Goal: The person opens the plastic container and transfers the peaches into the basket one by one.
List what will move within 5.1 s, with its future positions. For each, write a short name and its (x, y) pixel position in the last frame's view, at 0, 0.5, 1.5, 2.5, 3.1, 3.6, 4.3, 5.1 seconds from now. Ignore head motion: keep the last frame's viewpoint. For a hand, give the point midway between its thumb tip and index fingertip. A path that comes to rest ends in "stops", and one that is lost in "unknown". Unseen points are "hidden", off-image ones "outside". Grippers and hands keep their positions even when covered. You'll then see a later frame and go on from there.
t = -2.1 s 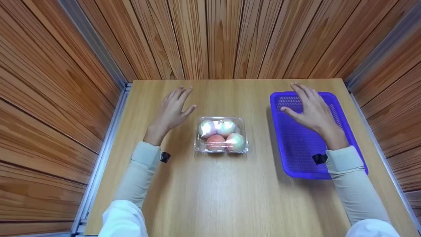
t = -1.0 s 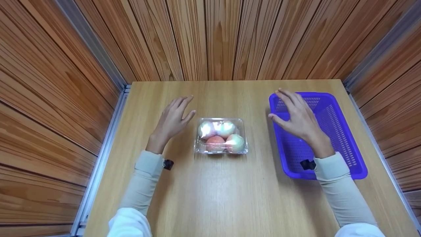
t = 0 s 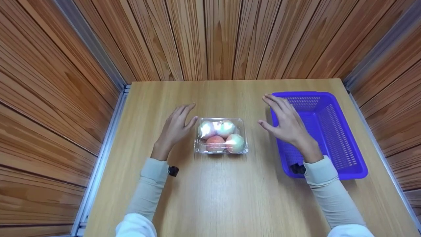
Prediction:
left hand: (200, 111) (201, 115) (199, 125) (198, 131) (200, 135) (204, 139) (205, 141) (206, 142)
right hand: (264, 110) (258, 115) (243, 127) (238, 133) (232, 138) (230, 140) (226, 143) (225, 144)

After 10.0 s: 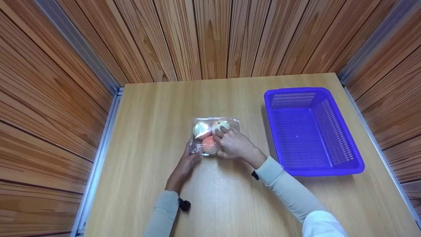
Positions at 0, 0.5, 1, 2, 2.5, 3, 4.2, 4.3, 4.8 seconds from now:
right hand: (219, 144) (219, 143) (220, 144) (222, 132) (221, 128) (222, 123) (227, 112) (227, 111) (231, 105)

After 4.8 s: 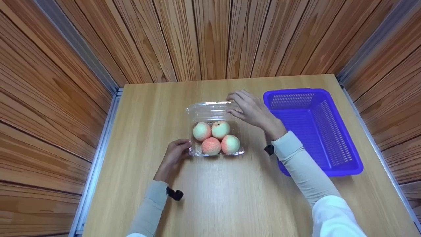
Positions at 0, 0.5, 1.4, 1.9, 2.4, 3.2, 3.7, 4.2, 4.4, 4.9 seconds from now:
right hand: (230, 106) (232, 102) (230, 116) (231, 120) (231, 123) (232, 129) (231, 133) (231, 137) (230, 139) (228, 141)

